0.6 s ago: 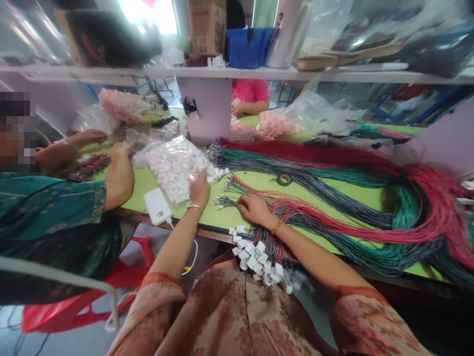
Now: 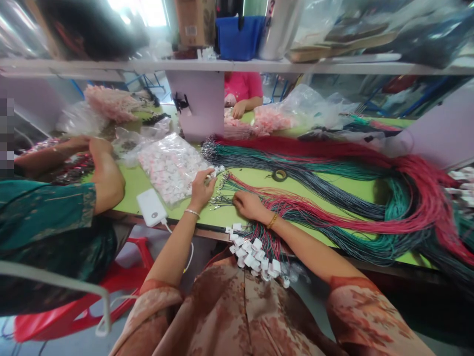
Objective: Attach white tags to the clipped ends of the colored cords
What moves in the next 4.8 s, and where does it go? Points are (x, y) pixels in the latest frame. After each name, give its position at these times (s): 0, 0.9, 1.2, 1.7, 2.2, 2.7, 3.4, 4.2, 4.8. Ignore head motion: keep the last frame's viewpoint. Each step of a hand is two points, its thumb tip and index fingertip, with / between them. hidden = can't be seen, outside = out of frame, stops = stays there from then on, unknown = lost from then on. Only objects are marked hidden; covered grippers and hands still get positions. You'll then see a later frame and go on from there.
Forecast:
small white plastic tag: (214, 174) (227, 187) (228, 189) (230, 192) (227, 201) (226, 192) (231, 195) (230, 193) (234, 189)
left hand: (215, 178)/(214, 171) (226, 186)/(226, 183) (228, 189)/(228, 187) (232, 192)/(229, 190) (228, 200)/(228, 199) (231, 196)/(229, 194) (230, 194)/(229, 191) (231, 193)/(229, 190) (236, 189)/(234, 188)
right hand: (235, 201)/(235, 203) (234, 194)/(236, 197) (236, 195)/(238, 197) (235, 195)/(236, 199) (234, 194)/(234, 195) (226, 181)/(226, 183) (241, 200)/(241, 199) (237, 196)/(237, 199) (241, 181)/(242, 183)

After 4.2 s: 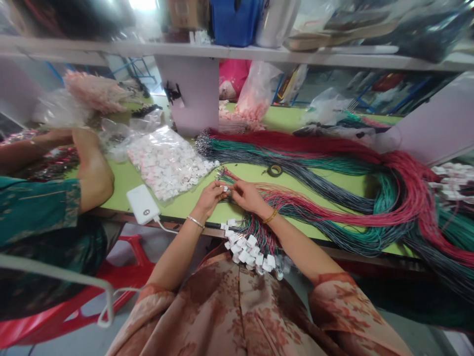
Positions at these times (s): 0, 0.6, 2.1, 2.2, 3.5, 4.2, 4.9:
left hand: (226, 188)/(224, 186) (231, 185)/(230, 184) (229, 185)/(227, 185) (230, 186)/(228, 186) (193, 186)/(198, 184) (215, 181)/(214, 179) (221, 183)/(217, 184)
right hand: (232, 192)/(232, 194) (236, 176)/(237, 178) (234, 187)/(239, 194) (233, 188)/(238, 194) (230, 193)/(229, 194) (224, 184)/(226, 187) (223, 189)/(225, 193)

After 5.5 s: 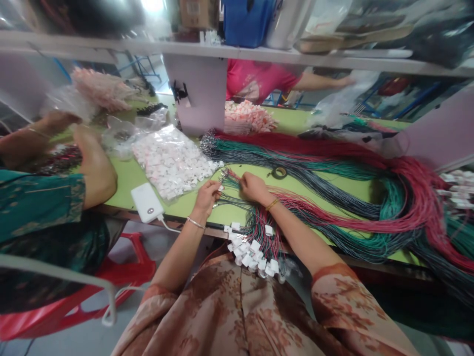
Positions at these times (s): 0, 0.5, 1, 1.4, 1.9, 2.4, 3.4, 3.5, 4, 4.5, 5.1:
small white plastic tag: (221, 188) (221, 186) (225, 188) (224, 189) (223, 187) (223, 186) (227, 191) (228, 191) (245, 211) (245, 220) hidden
left hand: (222, 186)/(219, 186) (221, 184)/(218, 182) (225, 186)/(221, 186) (226, 185)/(221, 186) (225, 185)/(220, 186) (224, 184)/(221, 185) (229, 188)/(225, 188) (230, 189)/(225, 189) (247, 213)/(248, 208) (248, 231)/(256, 223) (207, 177)/(206, 173)
right hand: (242, 181)/(242, 183) (228, 180)/(230, 182) (227, 190)/(232, 192) (227, 189)/(231, 193) (230, 166)/(230, 168) (231, 183)/(234, 187) (230, 192)/(236, 196) (231, 191)/(235, 195) (238, 191)/(241, 194) (232, 196)/(235, 199) (235, 191)/(234, 193)

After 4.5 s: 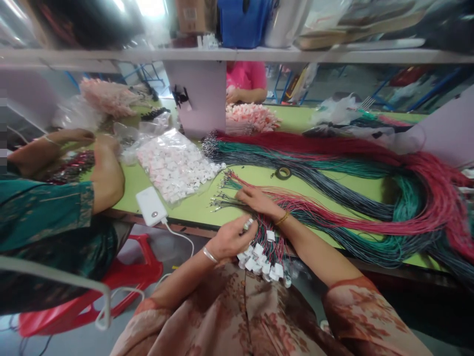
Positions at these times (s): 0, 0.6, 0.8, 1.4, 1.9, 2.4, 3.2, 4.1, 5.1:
small white plastic tag: hidden hidden hidden (229, 180) (231, 183) (232, 189) (228, 190) stops
left hand: (251, 234)/(259, 226) (209, 180)/(209, 176) (201, 178)/(203, 175) (230, 179)/(229, 178) (233, 184)/(230, 183) (233, 187)/(229, 188) (231, 187)/(227, 187) stops
right hand: (234, 199)/(238, 201) (238, 193)/(238, 195) (240, 190)/(240, 193) (237, 185)/(239, 187) (237, 189)/(239, 190) (237, 187)/(237, 191) (242, 182)/(243, 183) (238, 186)/(244, 190) (241, 178)/(243, 179)

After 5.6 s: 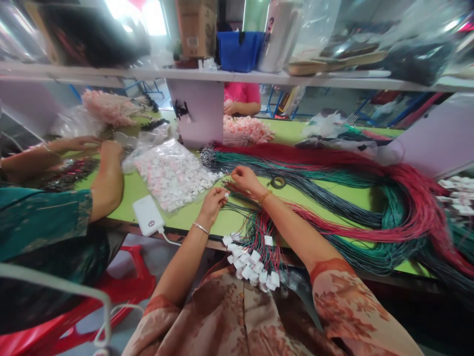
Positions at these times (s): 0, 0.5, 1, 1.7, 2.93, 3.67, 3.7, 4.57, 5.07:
black tape roll: (278, 183) (278, 183) (278, 183) (278, 183) (278, 182) (238, 198) (238, 198) (239, 198) (243, 191)
small white plastic tag: (226, 195) (226, 195) (227, 194) (228, 198) (229, 206) (226, 201) (227, 200) (225, 202) (230, 203)
left hand: (227, 192)/(225, 192) (228, 192)/(226, 193) (228, 191)/(226, 192) (231, 193)/(228, 194) (235, 200)/(231, 198) (237, 197)/(237, 200) (238, 197)/(237, 201) (235, 199)/(234, 200) (238, 201)/(236, 203)
right hand: (235, 176)/(233, 178) (239, 174)/(238, 175) (236, 190)/(240, 194) (232, 197)/(236, 200) (277, 185)/(278, 186) (238, 204)/(244, 210) (238, 204)/(244, 210) (242, 208)/(238, 204) (231, 189)/(235, 185)

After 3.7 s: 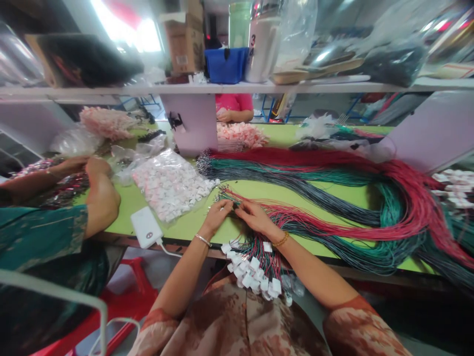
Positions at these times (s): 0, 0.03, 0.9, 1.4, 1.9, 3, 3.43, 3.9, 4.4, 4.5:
black tape roll: (235, 205) (235, 204) (236, 204) (239, 198) (238, 209) hidden hidden hidden (271, 185) (270, 186)
small white plastic tag: (224, 208) (224, 207) (223, 209) (227, 210) (228, 211) (230, 214) (233, 210) stops
left hand: (234, 204)/(234, 207) (235, 204)/(234, 207) (232, 205)/(231, 207) (235, 208)/(233, 209) (233, 205)/(230, 211) (238, 211)/(231, 218) (237, 207)/(231, 214) (235, 203)/(231, 210) (237, 205)/(235, 211) (239, 207)/(237, 213)
right hand: (235, 210)/(242, 216) (235, 210)/(241, 216) (240, 214)/(236, 211) (228, 196)/(232, 192) (241, 202)/(241, 207) (238, 218)/(240, 222) (237, 216)/(240, 221) (227, 249)/(223, 252) (270, 186)/(271, 182) (269, 189)/(270, 183)

